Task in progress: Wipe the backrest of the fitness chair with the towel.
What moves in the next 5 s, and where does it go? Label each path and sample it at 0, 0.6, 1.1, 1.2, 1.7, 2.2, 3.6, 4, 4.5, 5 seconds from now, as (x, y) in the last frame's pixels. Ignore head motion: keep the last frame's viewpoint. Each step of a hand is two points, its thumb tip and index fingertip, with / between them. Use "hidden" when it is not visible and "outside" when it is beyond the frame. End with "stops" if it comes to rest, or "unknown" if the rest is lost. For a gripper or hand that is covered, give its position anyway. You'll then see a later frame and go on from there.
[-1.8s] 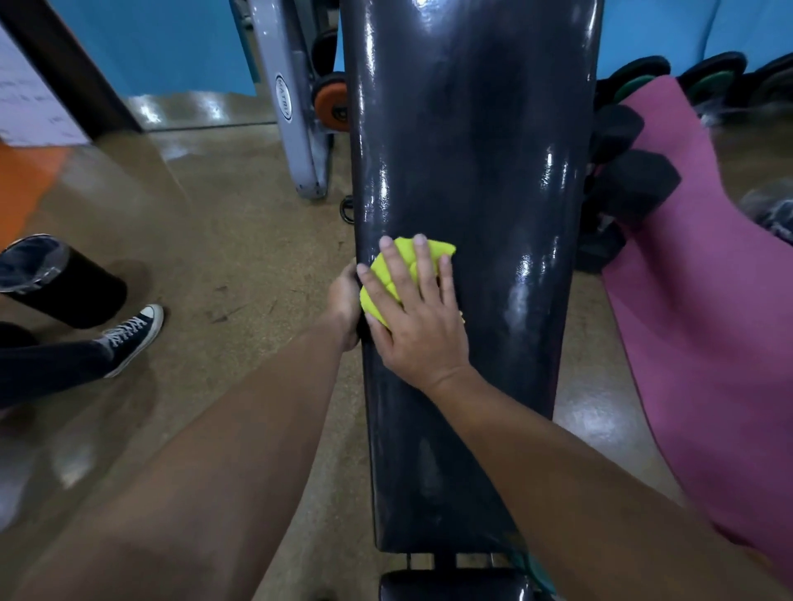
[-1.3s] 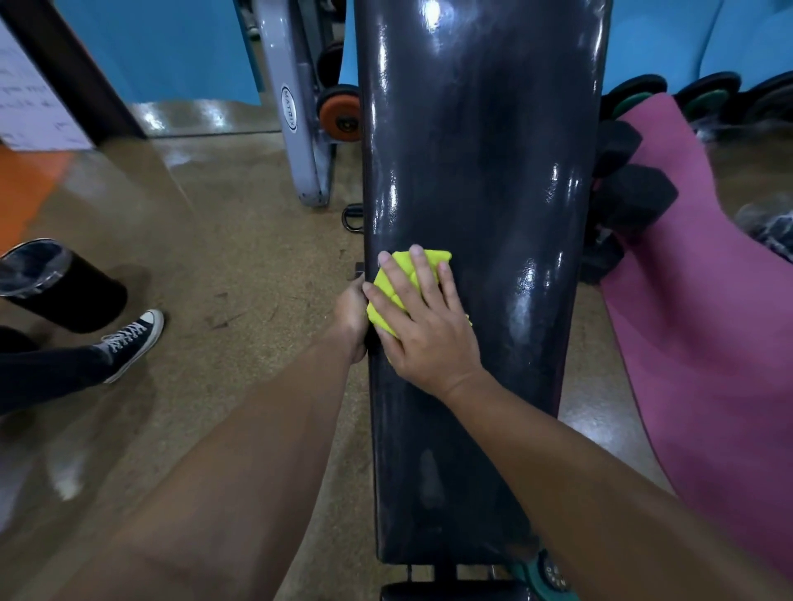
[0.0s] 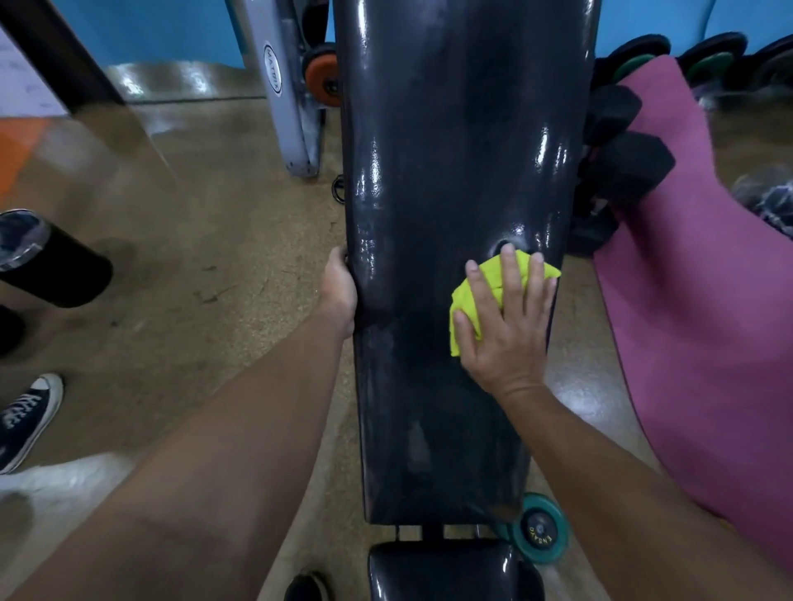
yellow-green towel: (499, 297) (514, 279) (506, 295) (517, 299) (511, 293) (516, 295) (498, 300) (467, 298) (429, 304) (412, 316)
left hand: (350, 249)/(387, 258) (348, 248)/(392, 256) (349, 252)/(390, 262) (347, 252)/(389, 261) (350, 252)/(388, 264) (351, 255)/(388, 265) (345, 257)/(383, 268) (349, 256)/(381, 265) (348, 259)/(383, 270) (352, 266)/(386, 275)
right hand: (464, 301)/(479, 259) (480, 275)/(514, 234) (473, 297)/(499, 255) (485, 300)/(510, 258) (481, 291)/(509, 252) (480, 298)/(505, 255) (461, 304)/(478, 262) (428, 304)/(441, 263) (390, 314)/(395, 271) (379, 326)/(379, 286)

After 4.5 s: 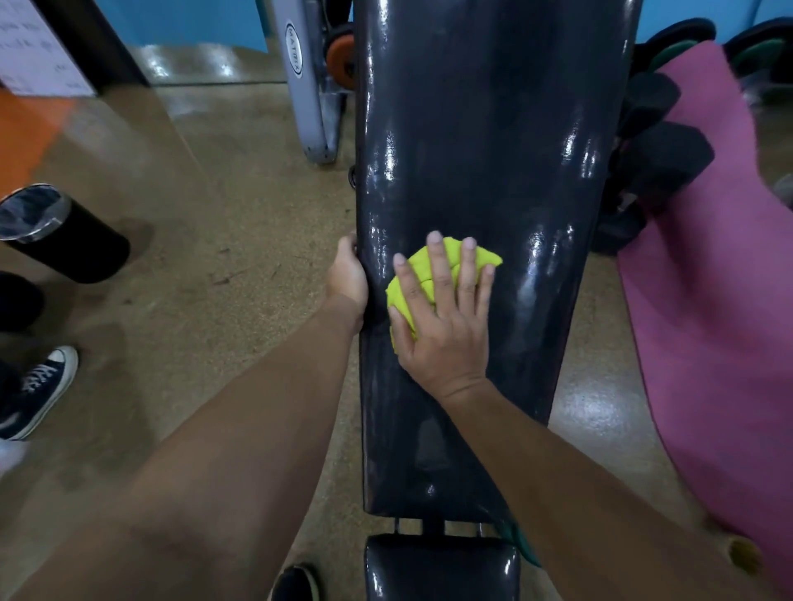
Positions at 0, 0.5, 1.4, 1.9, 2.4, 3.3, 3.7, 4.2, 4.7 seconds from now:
yellow-green towel: (440, 285) (420, 297) (429, 316) (424, 314) (442, 326) (517, 323) (519, 327) (519, 339) (517, 363)
left hand: (356, 236)/(393, 250) (361, 244)/(395, 255) (363, 250)/(400, 265) (363, 257)/(403, 278) (363, 275)/(399, 288) (359, 287)/(395, 297) (358, 290)/(397, 302) (359, 291)/(392, 304) (356, 291)/(389, 303)
right hand: (397, 295)/(405, 248) (385, 307)/(387, 264) (393, 325)/(397, 282) (389, 324)/(393, 284) (401, 331)/(412, 291) (466, 317)/(516, 277) (485, 315)/(533, 280) (483, 332)/(523, 295) (484, 357)/(517, 319)

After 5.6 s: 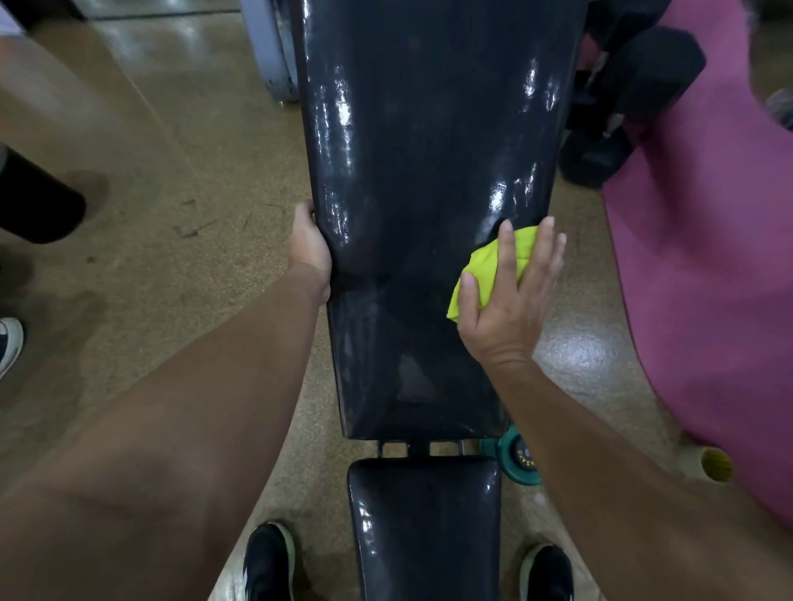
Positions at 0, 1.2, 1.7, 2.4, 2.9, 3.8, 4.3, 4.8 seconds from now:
yellow-green towel: (498, 270) (468, 283) (450, 284) (370, 281) (373, 301) (444, 309) (467, 323) (471, 332)
left hand: (315, 199)/(351, 210) (313, 202)/(350, 213) (322, 232)/(363, 244) (331, 248)/(361, 262) (330, 249)/(368, 266) (321, 255)/(368, 263) (322, 274)/(368, 282) (323, 273)/(368, 281)
right hand: (472, 263)/(510, 223) (426, 285)/(454, 240) (408, 286)/(429, 241) (327, 292)/(332, 246) (333, 309)/(339, 267) (401, 306)/(432, 266) (427, 318)/(459, 279) (433, 328)/(464, 289)

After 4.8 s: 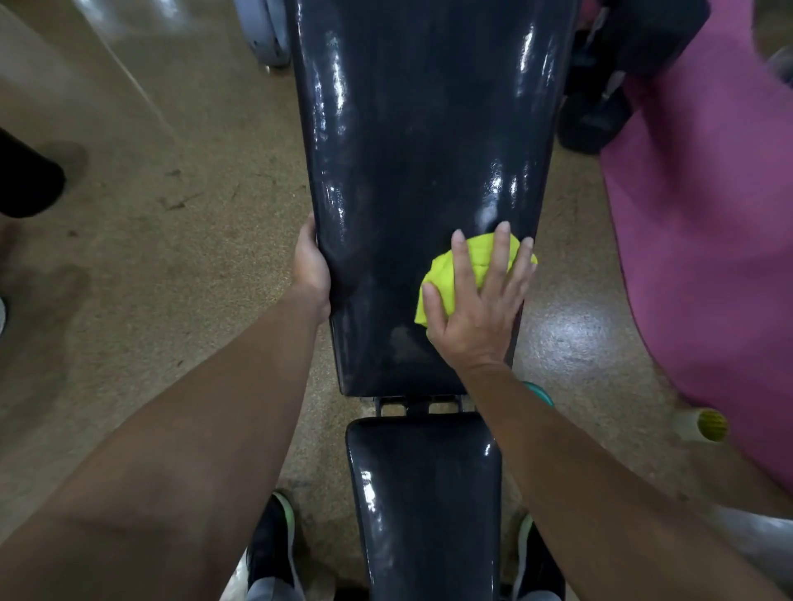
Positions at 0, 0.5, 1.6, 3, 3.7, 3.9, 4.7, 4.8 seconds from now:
yellow-green towel: (473, 276) (478, 286) (470, 294) (485, 322) (464, 319) (463, 321) (389, 339) (409, 330)
left hand: (316, 218)/(364, 227) (314, 214)/(362, 228) (314, 225)/(361, 230) (318, 222)/(364, 231) (318, 233)/(366, 243) (316, 251)/(366, 261) (322, 259)/(369, 269) (324, 260)/(372, 270)
right hand: (434, 273)/(465, 232) (438, 282)/(470, 239) (434, 290)/(470, 249) (464, 307)/(503, 272) (430, 315)/(460, 276) (427, 315)/(454, 276) (358, 349)/(358, 311) (372, 336)/(380, 298)

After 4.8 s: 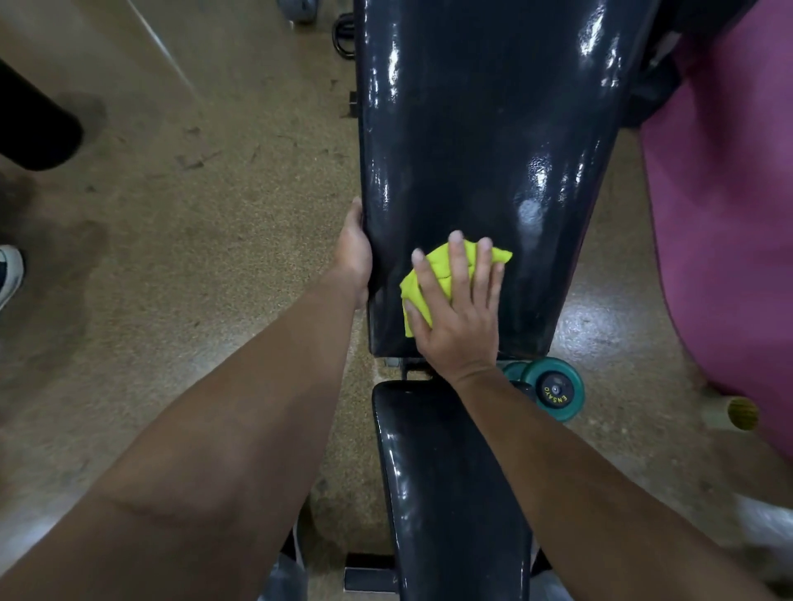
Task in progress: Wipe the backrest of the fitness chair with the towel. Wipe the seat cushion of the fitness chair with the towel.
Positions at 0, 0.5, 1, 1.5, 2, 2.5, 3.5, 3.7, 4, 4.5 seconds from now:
yellow-green towel: (451, 284) (435, 299) (434, 308) (422, 322) (442, 335) (493, 331) (503, 334) (483, 341) (452, 350) (401, 367)
left hand: (361, 205)/(412, 220) (358, 201)/(406, 221) (361, 203)/(409, 223) (356, 202)/(400, 224) (356, 206)/(405, 227) (360, 211)/(410, 226) (362, 213)/(409, 228) (363, 210)/(409, 228) (360, 211)/(406, 228) (360, 248)/(403, 268)
right hand: (410, 289)/(422, 247) (400, 306)/(405, 267) (399, 317)/(406, 277) (405, 338)/(388, 305) (430, 346)/(413, 316) (456, 325)/(491, 292) (514, 318)/(556, 326) unknown

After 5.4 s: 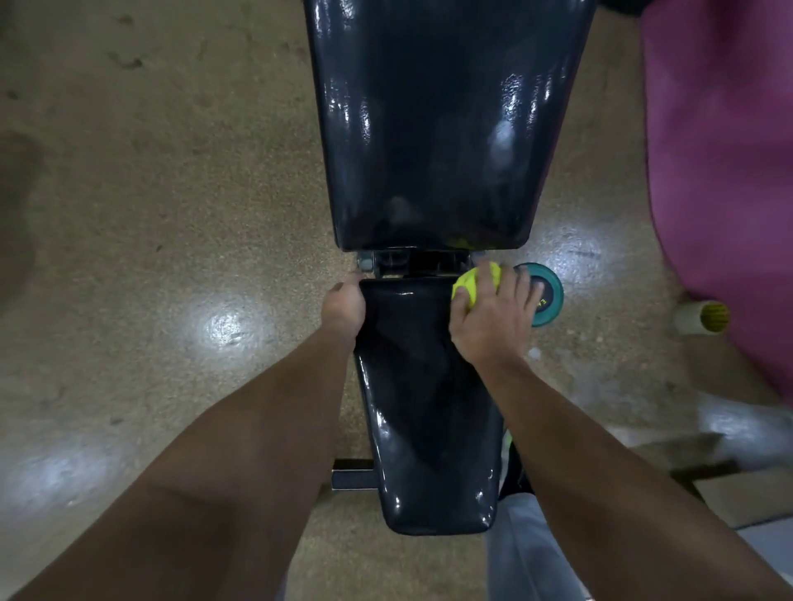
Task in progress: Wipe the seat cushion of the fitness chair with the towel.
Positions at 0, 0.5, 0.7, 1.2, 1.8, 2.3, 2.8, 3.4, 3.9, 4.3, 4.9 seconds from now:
yellow-green towel: (480, 288) (483, 283) (475, 296) (470, 294) (385, 300) (381, 300) (461, 314) (484, 320) (461, 320) (469, 323) (463, 351)
left hand: (365, 266)/(374, 287) (351, 280)/(380, 296) (345, 292)/(383, 304) (347, 319)/(378, 325) (351, 315)/(382, 322) (354, 314)/(383, 323) (353, 313)/(383, 321) (353, 311)/(385, 322) (353, 314)/(385, 321) (353, 315)/(385, 320) (352, 327)/(384, 330)
right hand: (464, 292)/(487, 268) (478, 280)/(500, 270) (448, 305)/(465, 278) (438, 303)/(456, 276) (356, 300)/(366, 272) (352, 324)/(347, 296) (435, 323)/(440, 292) (459, 324)/(474, 294) (429, 331)/(445, 294) (435, 334)/(455, 295) (438, 371)/(444, 328)

